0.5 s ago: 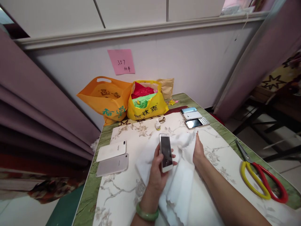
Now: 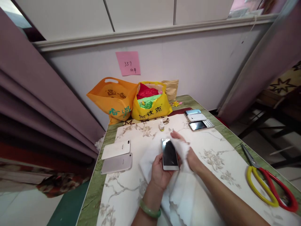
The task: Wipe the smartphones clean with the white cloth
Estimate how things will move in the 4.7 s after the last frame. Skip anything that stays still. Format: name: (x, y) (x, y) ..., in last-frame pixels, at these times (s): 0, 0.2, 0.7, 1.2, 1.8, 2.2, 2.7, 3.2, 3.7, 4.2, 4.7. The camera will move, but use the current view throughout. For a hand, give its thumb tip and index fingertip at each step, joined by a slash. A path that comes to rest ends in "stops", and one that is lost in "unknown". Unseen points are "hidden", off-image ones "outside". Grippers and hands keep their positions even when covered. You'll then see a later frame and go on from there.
gold smartphone with white front: (169, 154) (164, 145) (166, 159) (163, 147) (166, 148) (168, 167) (169, 179) (171, 176) (168, 155) (165, 146) (163, 143)
white cloth: (175, 175) (173, 174) (168, 174) (166, 172) (169, 173) (169, 175) (176, 175) (177, 174) (178, 179) (173, 176) (172, 172)
left hand: (164, 153)/(172, 149) (163, 152)/(169, 147) (164, 152)/(169, 148) (161, 151)/(171, 148) (164, 153)/(172, 151) (168, 156)/(177, 152) (175, 163)/(182, 157) (175, 159)/(184, 157) (162, 152)/(167, 148) (160, 153)/(168, 150) (165, 153)/(168, 145)

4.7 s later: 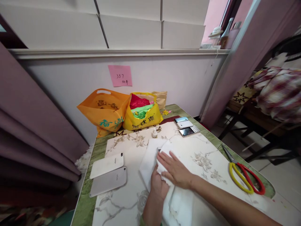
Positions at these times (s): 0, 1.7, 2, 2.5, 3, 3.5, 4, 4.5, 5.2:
gold smartphone with white front: (159, 151) hidden (165, 175) (165, 169) (166, 163) (165, 164) (166, 164) (166, 163) (179, 159)
white cloth: (172, 179) (171, 183) (173, 184) (172, 185) (178, 180) (179, 181) (178, 183) (188, 188) (191, 187)
left hand: (162, 162)/(165, 153) (163, 160)/(165, 153) (162, 161)/(166, 154) (163, 162)/(165, 156) (160, 161)/(164, 156) (159, 160)/(164, 156) (160, 160)/(167, 157) (160, 160)/(164, 155) (172, 156)/(176, 151)
right hand: (162, 169)/(159, 153) (162, 169)/(156, 154) (163, 167)/(159, 153) (163, 175)/(157, 160) (194, 139)/(188, 141) (197, 142)/(198, 136) (190, 198)/(186, 192) (217, 184)/(219, 188) (203, 150)/(206, 153)

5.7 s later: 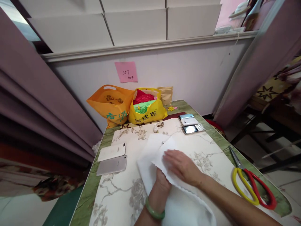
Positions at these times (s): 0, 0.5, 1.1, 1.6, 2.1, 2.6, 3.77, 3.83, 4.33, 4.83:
gold smartphone with white front: (167, 150) (162, 145) (163, 155) (164, 154) (160, 157) (160, 162) (160, 159) (160, 159) (158, 167) (160, 157)
white cloth: (175, 179) (170, 178) (169, 175) (169, 176) (170, 177) stops
left hand: (164, 156)/(174, 156) (165, 154)/(169, 151) (163, 154)/(165, 151) (163, 153)/(167, 149) (156, 153)/(159, 151) (155, 152)/(162, 152) unknown
right hand: (171, 166)/(164, 155) (167, 164)/(161, 151) (167, 161)/(163, 148) (170, 159)/(165, 147) (169, 162)/(163, 151) (168, 166)/(162, 155) (167, 171)/(159, 161) (169, 161)/(163, 151) (166, 169)/(159, 158) (171, 163)/(166, 156)

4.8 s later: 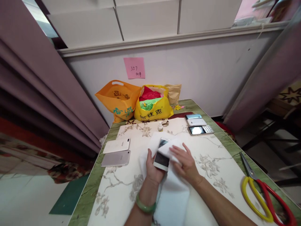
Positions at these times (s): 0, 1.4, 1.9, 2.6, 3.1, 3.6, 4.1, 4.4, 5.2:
gold smartphone with white front: (163, 155) (164, 158) (164, 154) (166, 149) (171, 148) (175, 156) (174, 159) (175, 160) (170, 156)
white cloth: (170, 179) (172, 179) (170, 178) (173, 173) (176, 181) (172, 179) (172, 182) (172, 183) (174, 182)
left hand: (152, 149)/(163, 147) (162, 152)/(165, 150) (162, 153)/(166, 150) (169, 155)/(162, 144) (173, 161)/(172, 146) (176, 161)/(167, 146) (177, 161)/(177, 157) (177, 161)/(177, 160) (167, 153)/(167, 154)
right hand: (173, 162)/(169, 156) (171, 161)/(167, 148) (170, 167)/(162, 159) (196, 145)/(188, 141) (179, 152)/(184, 140) (186, 147)/(184, 150) (186, 146)/(186, 156) (184, 147)/(185, 155) (193, 147)/(186, 148)

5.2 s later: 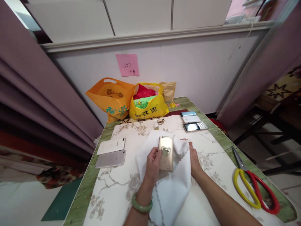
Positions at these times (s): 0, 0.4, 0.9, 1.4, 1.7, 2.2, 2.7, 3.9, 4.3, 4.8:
gold smartphone with white front: (166, 153) (168, 154) (165, 150) (161, 149) (164, 153) (168, 147) (169, 155) (161, 146) (173, 157) (164, 148)
left hand: (163, 151)/(163, 152) (168, 152)/(166, 150) (166, 152)/(162, 150) (160, 149)/(165, 159) (160, 149)/(166, 160) (170, 157)/(171, 155) (167, 153)/(169, 155) (160, 150)/(160, 148) (172, 158)/(172, 159) (161, 149)/(161, 150)
right hand: (188, 143)/(181, 145) (175, 151)/(173, 149) (170, 154)/(171, 151) (170, 155)/(172, 144) (181, 144)/(181, 151) (180, 146)/(177, 144) (180, 145)/(180, 145) (172, 157)/(173, 158) (182, 145)/(179, 150) (171, 157)/(172, 156)

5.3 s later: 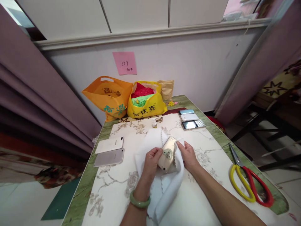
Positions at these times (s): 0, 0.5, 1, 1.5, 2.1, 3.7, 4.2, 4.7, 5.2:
gold smartphone with white front: (167, 154) (163, 142) (161, 148) (164, 153) (168, 162) (169, 150) (169, 150) (167, 149) (167, 149)
white cloth: (165, 177) (166, 175) (166, 176) (167, 179) (166, 181) (162, 161) (159, 153) (157, 151) (161, 165)
left hand: (161, 149)/(162, 152) (156, 147)/(157, 147) (160, 150)/(159, 148) (158, 147)/(160, 150) (167, 152)/(168, 157) (168, 153)/(168, 156) (168, 154)/(168, 156) (166, 151)/(165, 154) (166, 151)/(166, 153)
right hand: (177, 143)/(176, 143) (173, 148)/(171, 145) (174, 146)/(172, 147) (169, 154)/(166, 152) (171, 152)/(171, 150) (182, 140)/(179, 142) (176, 138)/(178, 142) (180, 136)/(183, 130) (182, 140)/(183, 130)

